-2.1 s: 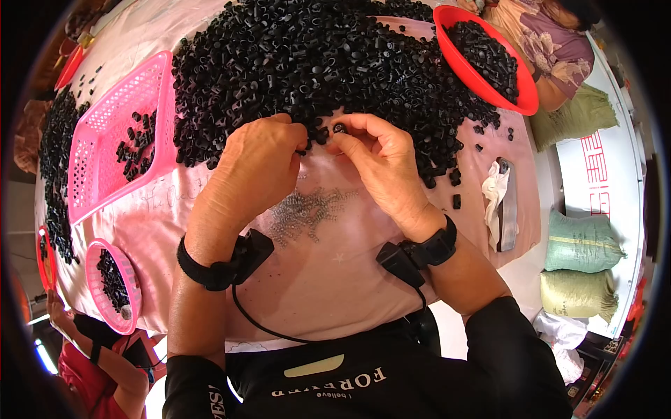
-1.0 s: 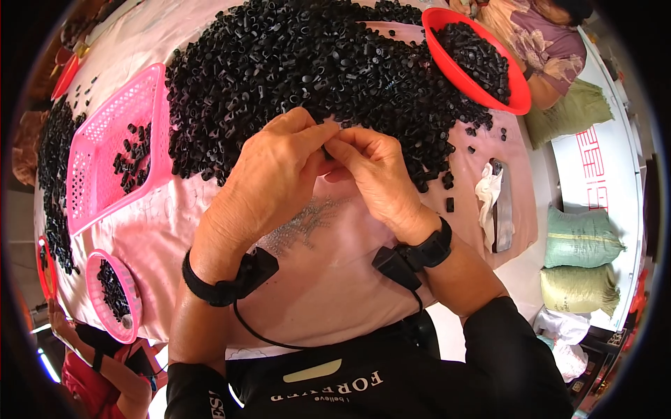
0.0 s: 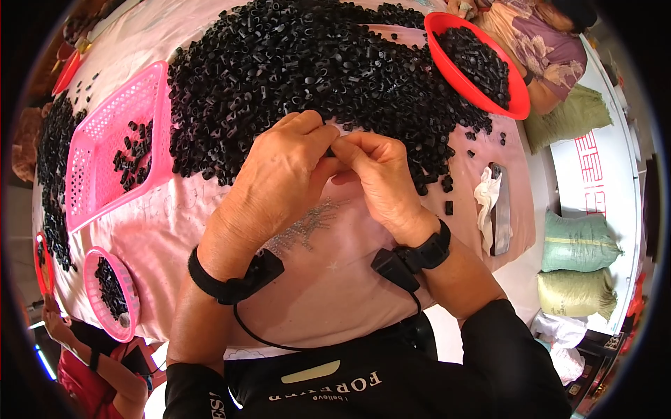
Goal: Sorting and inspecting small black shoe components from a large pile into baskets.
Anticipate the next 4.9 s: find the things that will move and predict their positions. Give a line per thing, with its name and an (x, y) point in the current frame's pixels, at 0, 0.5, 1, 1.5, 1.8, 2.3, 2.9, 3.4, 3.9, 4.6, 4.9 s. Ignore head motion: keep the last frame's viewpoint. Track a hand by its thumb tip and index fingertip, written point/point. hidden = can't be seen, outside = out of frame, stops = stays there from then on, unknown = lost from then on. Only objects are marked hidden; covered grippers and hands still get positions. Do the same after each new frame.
small black plastic shell: hidden hidden hidden hidden (295, 124) (323, 144) (327, 144) (322, 147) stops
left hand: (330, 163)/(334, 136) (171, 84)/(160, 65) (281, 145)/(286, 129) (284, 133)/(281, 120) (291, 132)/(292, 117) (305, 146)/(313, 134) (294, 161)/(295, 156) (309, 138)/(320, 129) (315, 140)/(324, 131) stops
right hand: (332, 141)/(323, 150) (352, 124)/(341, 121) (337, 138)/(328, 130) (356, 130)/(344, 120) (349, 131)/(336, 121) (326, 150)/(323, 137) (325, 151)/(323, 144) (321, 156)/(319, 146) stops

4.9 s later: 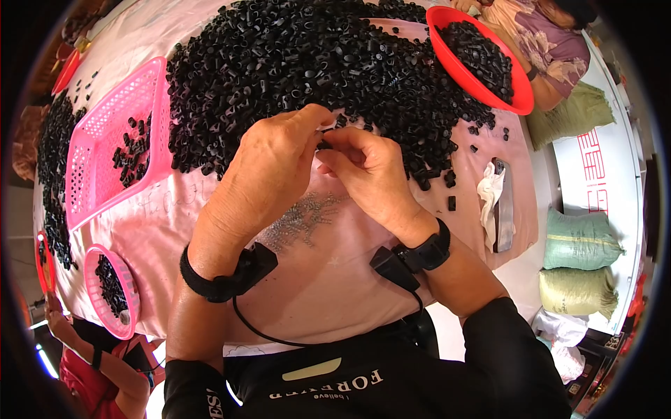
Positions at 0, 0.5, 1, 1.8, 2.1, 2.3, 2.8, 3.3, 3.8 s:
small black plastic shell: (324, 145) (325, 142) (329, 138) (335, 132) (365, 117) (349, 123) (347, 125) (348, 123) (338, 126)
left hand: (314, 134)/(326, 120) (309, 137)/(321, 127) (316, 133)/(313, 132) (315, 136)/(325, 120) (314, 141)/(324, 129) (290, 128)/(302, 117) (301, 136)/(312, 130) (280, 135)/(290, 126) (269, 170)/(274, 167)
right hand: (321, 154)/(322, 140) (320, 151)/(321, 140) (322, 152)/(320, 140) (332, 141)/(328, 133) (357, 118)/(355, 117) (346, 125)/(338, 121) (344, 126)/(335, 124) (345, 124)/(337, 123) (337, 133)/(330, 124)

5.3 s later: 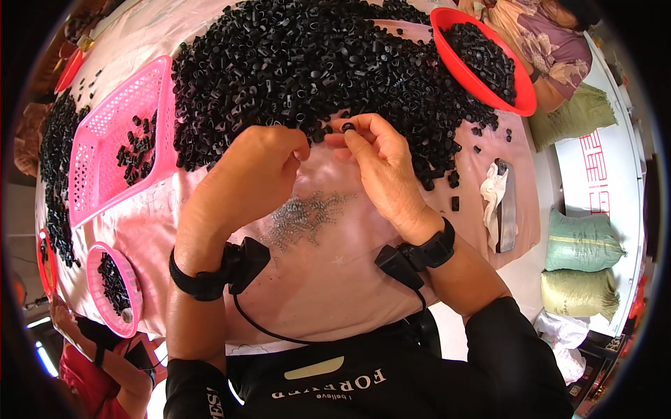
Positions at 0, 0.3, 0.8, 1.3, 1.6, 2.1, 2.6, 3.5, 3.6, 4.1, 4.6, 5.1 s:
small black plastic shell: (347, 128) (344, 127) (350, 126) (347, 128) (344, 130) (332, 136) (333, 139) (332, 146) (334, 147) hidden hidden hidden
small black plastic insert: hidden hidden (305, 143) (306, 143) (313, 136) (325, 128) hidden hidden hidden hidden hidden hidden
left hand: (286, 152)/(298, 151) (281, 145)/(291, 138) (294, 148)/(305, 136) (296, 146)/(301, 136) (306, 142)/(308, 132) (315, 130)/(322, 123) (317, 136)/(329, 123) (333, 156)/(330, 130) (334, 155)/(331, 133) (174, 80)/(163, 58) (256, 130)/(268, 114) (255, 133)/(265, 116)
right hand: (346, 131)/(337, 126) (344, 131)/(336, 127) (349, 128)/(341, 128) (346, 131)/(338, 128) (344, 132)/(335, 126) (332, 144)/(328, 139) (338, 138)/(329, 146) (338, 138)/(327, 149) (341, 136)/(329, 148) (360, 119)/(345, 121) (343, 132)/(336, 118) (336, 138)/(330, 118)

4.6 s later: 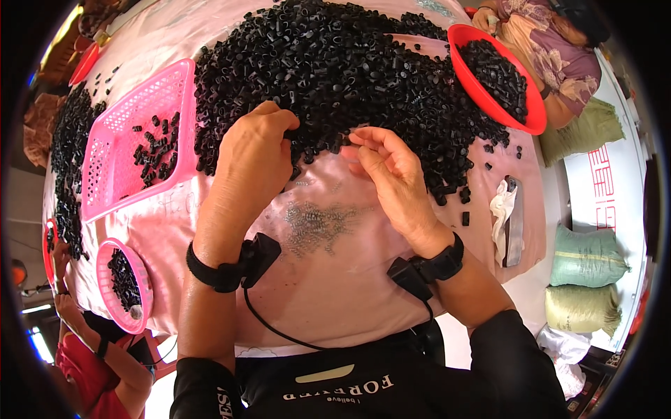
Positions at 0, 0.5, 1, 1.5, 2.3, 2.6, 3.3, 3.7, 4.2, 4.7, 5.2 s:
small black plastic shell: hidden hidden (343, 152) (368, 142) (362, 149) (354, 154) (364, 150) (362, 151) (366, 149) (356, 155) (355, 155)
left hand: (278, 139)/(290, 125) (276, 142)/(287, 126) (331, 157)/(339, 144) (320, 139)/(326, 132) (311, 136)/(316, 135) (310, 136)/(321, 128) (313, 139)/(326, 136) (310, 134)/(324, 126) (309, 146)/(323, 132) (310, 155)/(323, 141) (302, 144)/(320, 117)
right hand: (362, 146)/(356, 132) (356, 152)/(351, 132) (348, 159)/(342, 150) (367, 145)/(357, 142) (368, 143)/(352, 143) (360, 150)/(346, 147) (372, 142)/(353, 141) (365, 145)/(351, 144) (368, 146)/(351, 141) (363, 150)/(349, 150) (359, 151)/(346, 149)

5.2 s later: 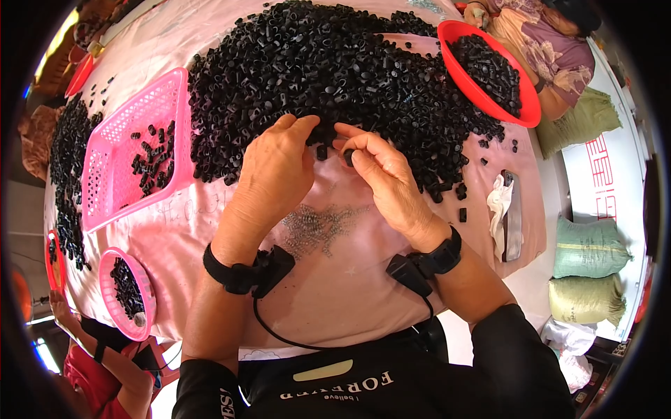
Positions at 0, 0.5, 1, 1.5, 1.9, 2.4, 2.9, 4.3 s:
small black plastic shell: (349, 156) (347, 158) (362, 144) (353, 153) (350, 156) (350, 152) (363, 140) (373, 137)
small black plastic insert: hidden hidden hidden (295, 155) (287, 147) (296, 160) (310, 162) (317, 153)
left hand: (296, 148)/(313, 120) (302, 151)/(320, 127) (286, 138)/(301, 126) (283, 162)/(300, 157) (279, 157)/(295, 152) (290, 166)/(298, 158) (308, 168)/(314, 160) (307, 158)/(319, 144)
right hand: (353, 152)/(340, 151) (352, 153)/(340, 152) (367, 139)/(350, 141) (357, 144)/(340, 147) (353, 150)/(335, 148) (353, 149)/(341, 149) (367, 139)/(356, 139) (375, 136)/(364, 135)

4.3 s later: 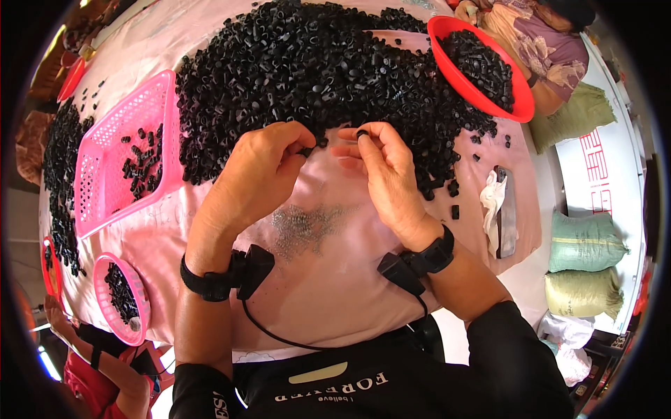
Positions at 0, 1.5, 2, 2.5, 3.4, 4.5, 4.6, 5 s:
small black plastic shell: (362, 134) (352, 134) (353, 134) (348, 142) (332, 154) (354, 134) (346, 138) (336, 147)
small black plastic insert: (305, 152) (307, 170) hidden hidden (314, 194) hidden hidden (320, 141)
left hand: (295, 157)/(306, 143) (303, 175)/(308, 163) (304, 183)/(308, 171) (321, 190)/(319, 182) (310, 150)/(319, 140) (308, 187)/(312, 183) (309, 195)/(313, 189) (309, 153)/(313, 141)
right hand: (363, 133)/(353, 132) (348, 141)/(342, 134) (350, 141)/(343, 137) (348, 146)/(341, 142) (332, 162)/(326, 150) (347, 141)/(343, 135) (343, 145)/(340, 139) (334, 155)/(330, 147)

